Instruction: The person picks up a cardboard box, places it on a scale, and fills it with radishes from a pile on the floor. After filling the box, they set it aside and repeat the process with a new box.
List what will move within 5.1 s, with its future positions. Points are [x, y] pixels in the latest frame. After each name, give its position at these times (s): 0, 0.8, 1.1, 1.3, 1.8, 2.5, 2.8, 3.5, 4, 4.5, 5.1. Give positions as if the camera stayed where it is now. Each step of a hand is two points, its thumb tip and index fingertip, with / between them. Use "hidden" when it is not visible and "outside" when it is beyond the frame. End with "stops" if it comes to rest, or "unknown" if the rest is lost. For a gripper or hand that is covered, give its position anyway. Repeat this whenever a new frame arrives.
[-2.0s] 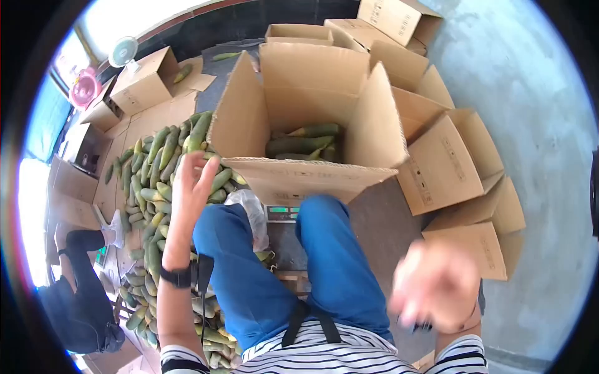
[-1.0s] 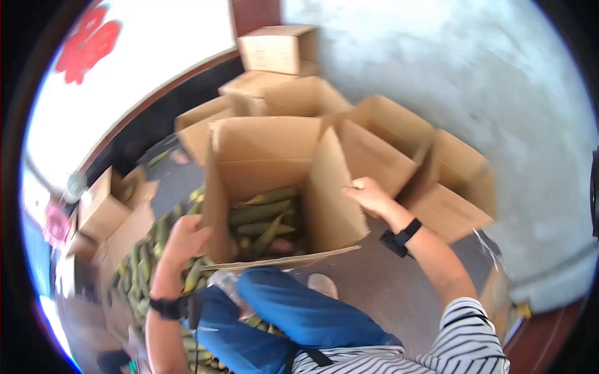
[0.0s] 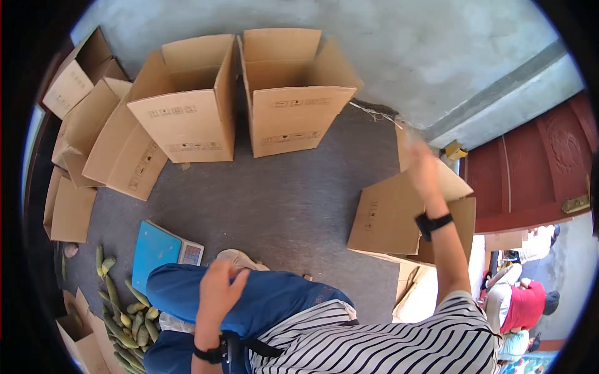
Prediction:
open cardboard box: [292, 93] [292, 154] [275, 199] [267, 206] [239, 246] [90, 299] [87, 302] [110, 263] stops
left hand: [246, 275]/[233, 276] [216, 295]/[201, 286] [235, 264]/[210, 253] [244, 250]/[224, 246] [219, 310]/[203, 291] unknown
right hand: [406, 151]/[408, 151] [279, 211]/[289, 205] [259, 259]/[267, 254] [261, 270]/[262, 264] [249, 323]/[240, 315] [55, 168]/[69, 140] [58, 236]/[79, 231] [117, 241]/[140, 243] [145, 257]/[145, 244] [157, 263]/[143, 241] [158, 263]/[142, 237]

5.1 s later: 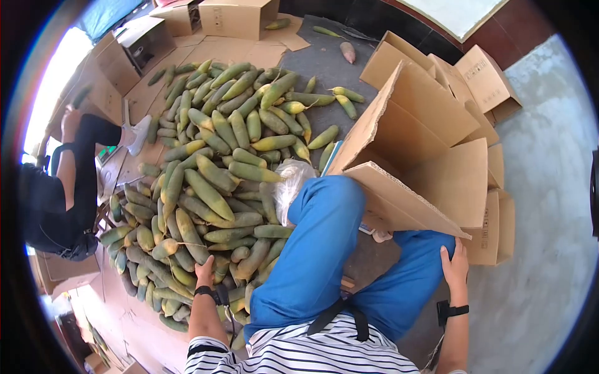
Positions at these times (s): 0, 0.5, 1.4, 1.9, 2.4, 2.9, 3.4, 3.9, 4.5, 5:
long grey-green radish: [191, 236] [218, 248] [403, 165] [394, 163] [387, 161] [381, 160] stops
long light green radish: [209, 194] [209, 194] [209, 194] [209, 194] [209, 194] [205, 188] [206, 208] [370, 144] [391, 187] [361, 158]
left hand: [211, 255]/[204, 259] [222, 263]/[229, 265] [430, 189]/[427, 166] [365, 247]/[374, 229] [233, 225]/[219, 227] [230, 203]/[207, 208] [203, 217]/[208, 221] [372, 210]/[353, 169] [400, 190]/[400, 164] [241, 216]/[233, 212]
right hand: [444, 249]/[459, 236] [471, 243]/[479, 236] [437, 233]/[446, 226] [440, 228]/[447, 228] [435, 220]/[442, 222] [431, 220]/[440, 221] [432, 226]/[442, 227] [430, 235]/[442, 235] [426, 237]/[436, 234] [430, 225]/[437, 227]

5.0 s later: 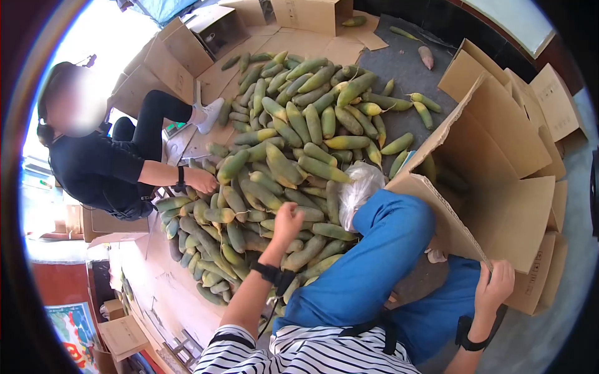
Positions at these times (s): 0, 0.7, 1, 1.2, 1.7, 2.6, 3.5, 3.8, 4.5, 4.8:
plump tapered green radish: [283, 166] [282, 164] [300, 175] [345, 175] [480, 202] hidden hidden hidden hidden hidden
dusty green radish: [307, 214] [307, 214] [307, 214] hidden hidden [292, 211] [310, 209] [494, 197] hidden hidden
left hand: [302, 212]/[295, 205] [296, 170]/[289, 176] [296, 186]/[299, 189] [322, 198]/[321, 187] [435, 157]/[438, 129] [313, 216]/[315, 205] [297, 219]/[278, 199] [462, 208]/[437, 140] [309, 247]/[306, 233] [322, 232]/[325, 222]
right hand: [484, 263]/[490, 266] [484, 257]/[491, 257] [481, 258]/[491, 258] [478, 262]/[490, 259] [481, 262]/[490, 264] [484, 258]/[490, 260] [471, 266]/[481, 264] stops

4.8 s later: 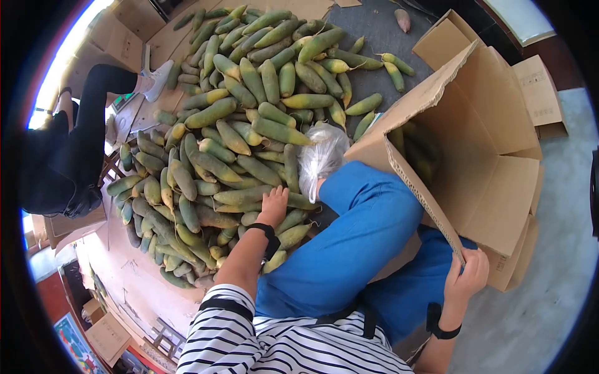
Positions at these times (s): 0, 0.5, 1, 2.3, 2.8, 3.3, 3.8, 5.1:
green radish with yellow tip: [298, 200] [291, 210] [396, 194] hidden hidden hidden hidden hidden
long dirt-streaked green radish: [292, 221] [292, 221] [292, 221] [292, 221] [293, 216] [265, 220] [448, 143] hidden
left hand: [282, 203]/[285, 191] [289, 220]/[279, 212] [348, 257]/[337, 198] [272, 226]/[271, 211] [283, 223]/[278, 205] [268, 229]/[261, 213] [261, 268]/[166, 93] [242, 204]/[241, 187]
right hand: [457, 253]/[464, 252] [456, 251]/[466, 251] [452, 255]/[462, 256] [370, 227]/[372, 211] [366, 217]/[369, 207] [374, 222]/[379, 212] [379, 228]/[384, 225] [382, 222]/[381, 217]

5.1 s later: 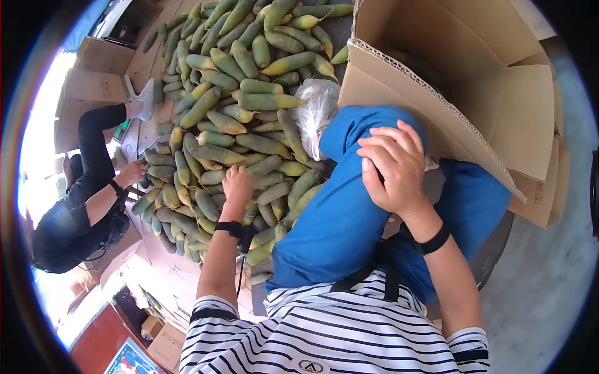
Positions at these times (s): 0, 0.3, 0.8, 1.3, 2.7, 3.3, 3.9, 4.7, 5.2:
long dark green radish: [262, 168] [259, 169] [271, 183] [246, 75] hidden hidden hidden hidden hidden
brownish green radish: hidden hidden hidden hidden hidden [264, 217] [256, 195] [450, 82] [450, 82]
left hand: [248, 181]/[243, 166] [242, 187]/[237, 172] [273, 201]/[265, 206] [210, 176]/[213, 127] [319, 196]/[324, 182] [253, 212]/[242, 204] [248, 199]/[233, 188] [449, 45]/[441, 6] [300, 208]/[294, 184]

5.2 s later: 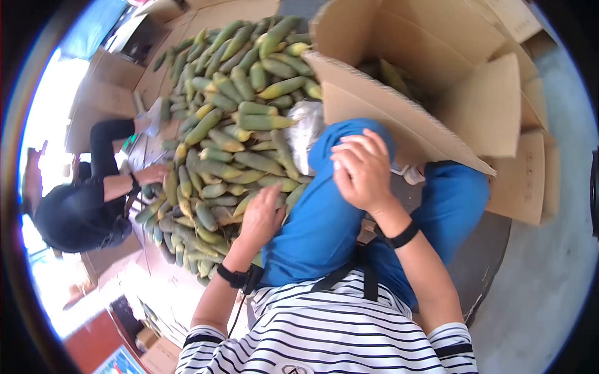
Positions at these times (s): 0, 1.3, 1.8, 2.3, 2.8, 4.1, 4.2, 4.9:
stout green radish with yellow tip: hidden [238, 212] [282, 77] hidden hidden hidden hidden [406, 106]
pale green radish: hidden hidden hidden hidden hidden [263, 242] [260, 231] [249, 113]
left hand: [284, 208]/[278, 187] [231, 217]/[238, 223] [242, 158]/[239, 114] [268, 182]/[258, 162] [262, 264]/[253, 258] [269, 247]/[258, 237] [260, 236]/[249, 227] [178, 145]/[183, 111]
right hand: [340, 164]/[339, 160] [324, 158]/[323, 156] [331, 163]/[332, 159] [337, 165]/[337, 160] [337, 162]/[335, 159] [337, 164]/[334, 158] [332, 165]/[332, 159] [305, 162]/[308, 154]

